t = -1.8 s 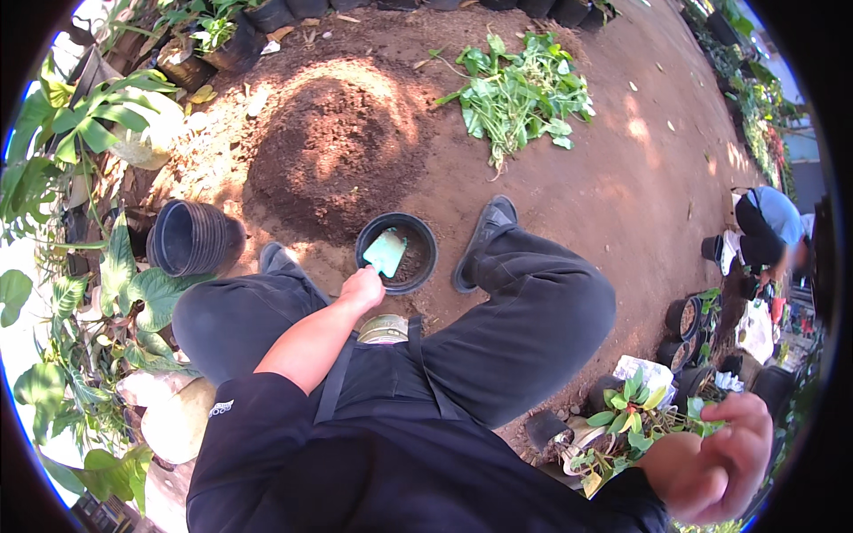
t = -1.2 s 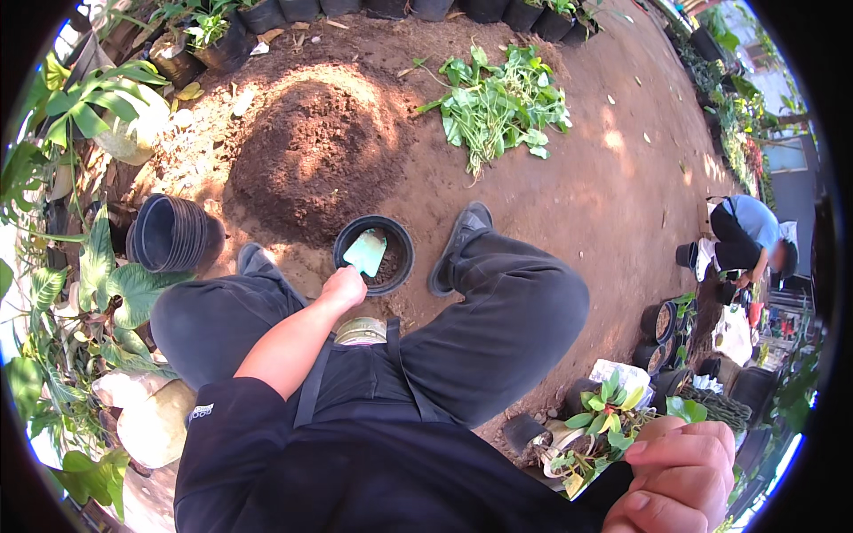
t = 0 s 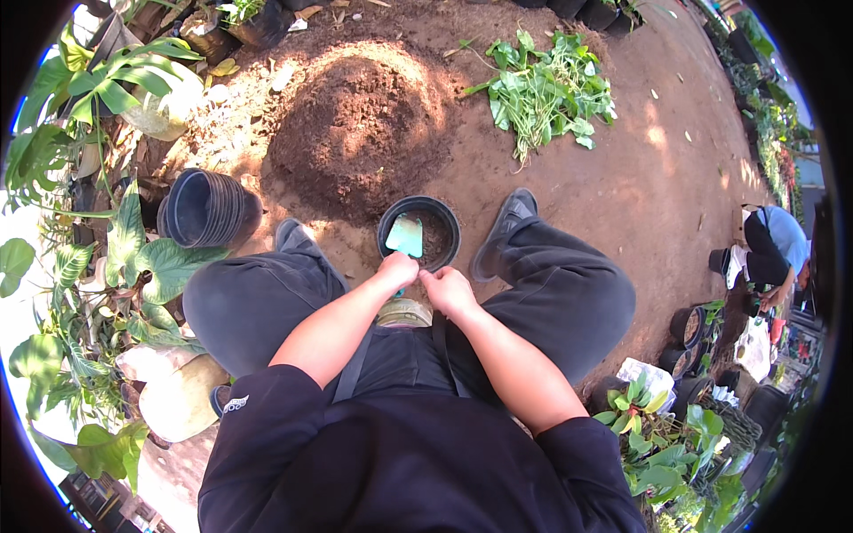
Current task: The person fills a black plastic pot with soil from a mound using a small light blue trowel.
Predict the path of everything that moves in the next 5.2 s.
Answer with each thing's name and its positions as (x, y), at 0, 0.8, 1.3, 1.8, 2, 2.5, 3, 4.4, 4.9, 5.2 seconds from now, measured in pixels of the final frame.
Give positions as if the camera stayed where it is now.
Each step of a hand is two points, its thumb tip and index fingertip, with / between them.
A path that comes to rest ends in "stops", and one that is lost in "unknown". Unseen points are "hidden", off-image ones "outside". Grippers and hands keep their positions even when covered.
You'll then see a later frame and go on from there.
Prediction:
small light blue trowel: (404, 241) (424, 239) (411, 252) (410, 247) (414, 244) (423, 239) (432, 233) (422, 238) stops
left hand: (414, 264)/(409, 272) (372, 244)/(364, 249) (394, 262)/(401, 270) (388, 263)/(378, 250) (385, 266)/(374, 253) (386, 267)/(376, 251) (393, 265)/(377, 247) (393, 246)/(384, 233) stops
right hand: (422, 270)/(433, 285) (428, 260)/(433, 276) (425, 273)/(433, 275) (427, 267)/(435, 269) (428, 262)/(438, 265) (435, 253)/(445, 258) (446, 250)/(453, 267) (433, 256)/(443, 273) stops

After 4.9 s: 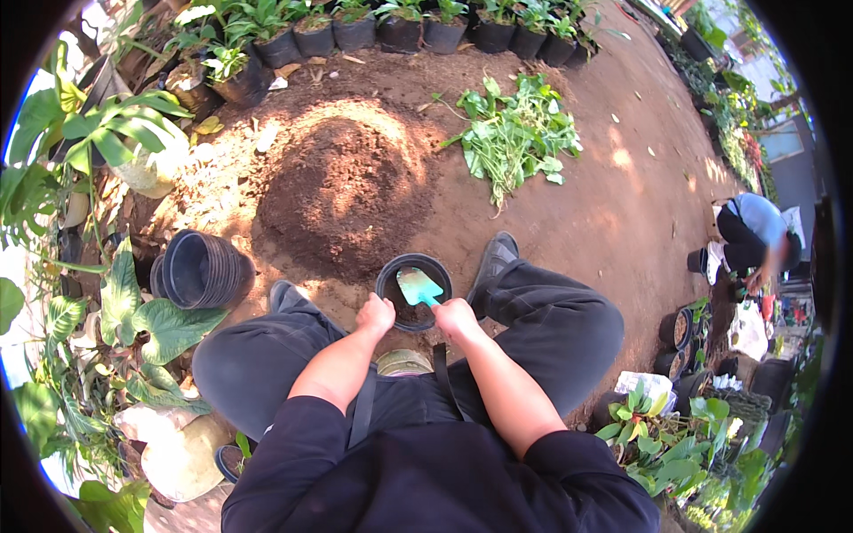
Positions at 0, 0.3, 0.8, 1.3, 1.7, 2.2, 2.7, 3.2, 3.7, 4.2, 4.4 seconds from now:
right hand: (434, 308)/(439, 322) (431, 308)/(436, 319) (436, 308)/(440, 315) (433, 306)/(439, 312) (435, 313)/(437, 318) (421, 315)/(420, 325) (424, 313)/(429, 316) (437, 307)/(440, 316) (452, 306)/(447, 316) (431, 310)/(438, 314) (430, 311)/(432, 322)

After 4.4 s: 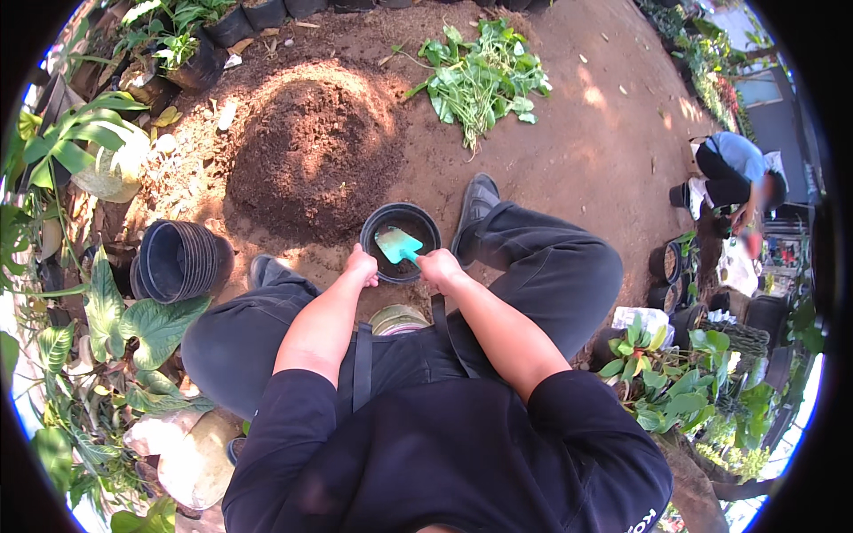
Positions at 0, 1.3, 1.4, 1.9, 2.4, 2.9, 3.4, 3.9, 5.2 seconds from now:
small light blue trowel: (400, 245) (411, 238) (410, 236) (403, 237) (411, 235) (415, 234) (407, 239) (421, 239) (414, 235)
left hand: (366, 260)/(356, 244) (374, 267)/(372, 268) (370, 260)/(368, 263) (367, 262)/(367, 261) (368, 263)/(370, 267) (368, 263)/(365, 264) (369, 263)/(366, 264) (361, 251)/(358, 254) (375, 273)/(382, 274)

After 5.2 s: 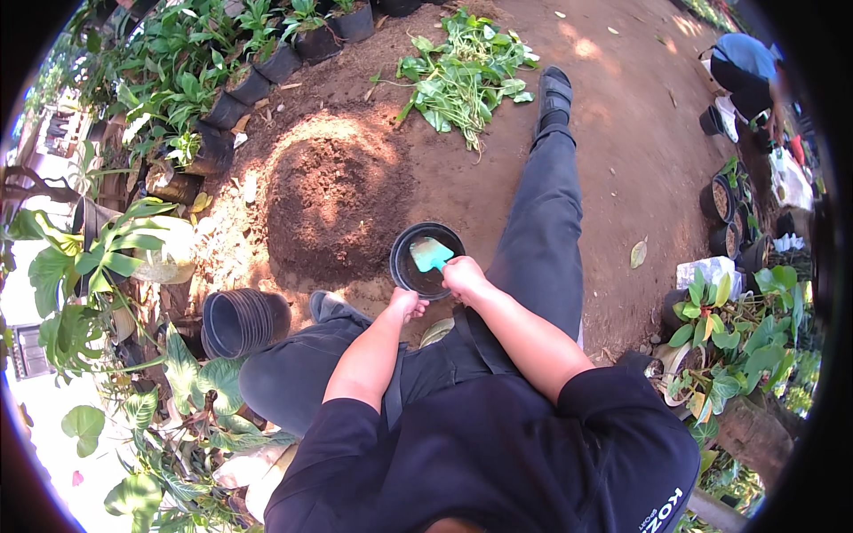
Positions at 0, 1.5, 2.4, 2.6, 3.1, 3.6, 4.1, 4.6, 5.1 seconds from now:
small light blue trowel: (432, 255) (426, 261) (432, 257) (431, 258) (435, 258) (441, 252) (446, 262) (442, 263) (450, 236)
right hand: (449, 272)/(443, 278) (434, 271)/(445, 282) (445, 270)/(448, 288) (446, 274)/(450, 288) (448, 276)/(453, 288) (465, 272)/(471, 265) (478, 270)/(481, 272) (471, 265)/(479, 277) (482, 258)/(480, 263)

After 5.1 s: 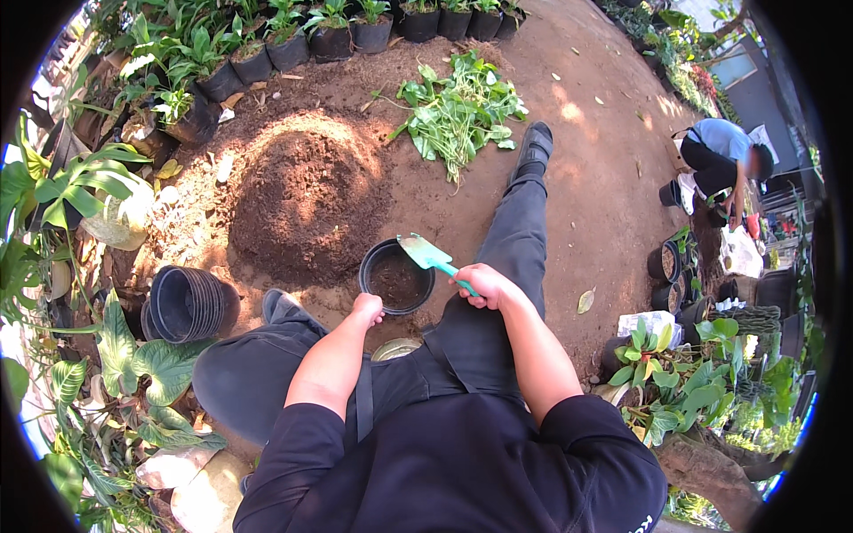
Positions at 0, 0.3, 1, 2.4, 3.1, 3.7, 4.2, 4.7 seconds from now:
small light blue trowel: (428, 255) (404, 283) (404, 278) (405, 276) (406, 270) (404, 271) (406, 269) (416, 270)
left hand: (374, 301)/(378, 307) (354, 296)/(344, 289) (373, 305)/(377, 309) (369, 300)/(360, 298) (364, 285)/(357, 278) (367, 299)/(361, 290) stops
right hand: (455, 279)/(452, 285) (427, 297)/(437, 308) (418, 297)/(424, 306) (415, 301)/(421, 312) (414, 292)/(416, 306) (417, 290)/(420, 293) (419, 281)/(422, 286) (426, 283)/(424, 284)

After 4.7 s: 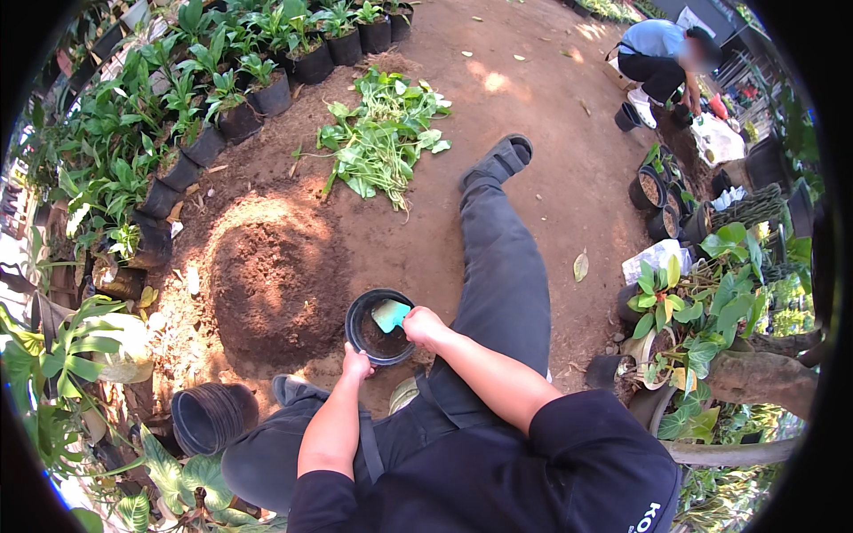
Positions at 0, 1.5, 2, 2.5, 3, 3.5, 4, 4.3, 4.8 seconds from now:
small light blue trowel: (392, 316) (392, 316) (388, 319) (386, 318) (391, 320) (377, 340) (389, 319) (389, 319) (382, 326)
right hand: (405, 324)/(405, 325) (407, 328)/(406, 333) (405, 327)/(404, 339) (393, 325)/(390, 328) (401, 326)/(395, 326) (390, 357)/(397, 363) (401, 335)/(405, 347) (402, 329)/(402, 338) (394, 343)/(398, 354)

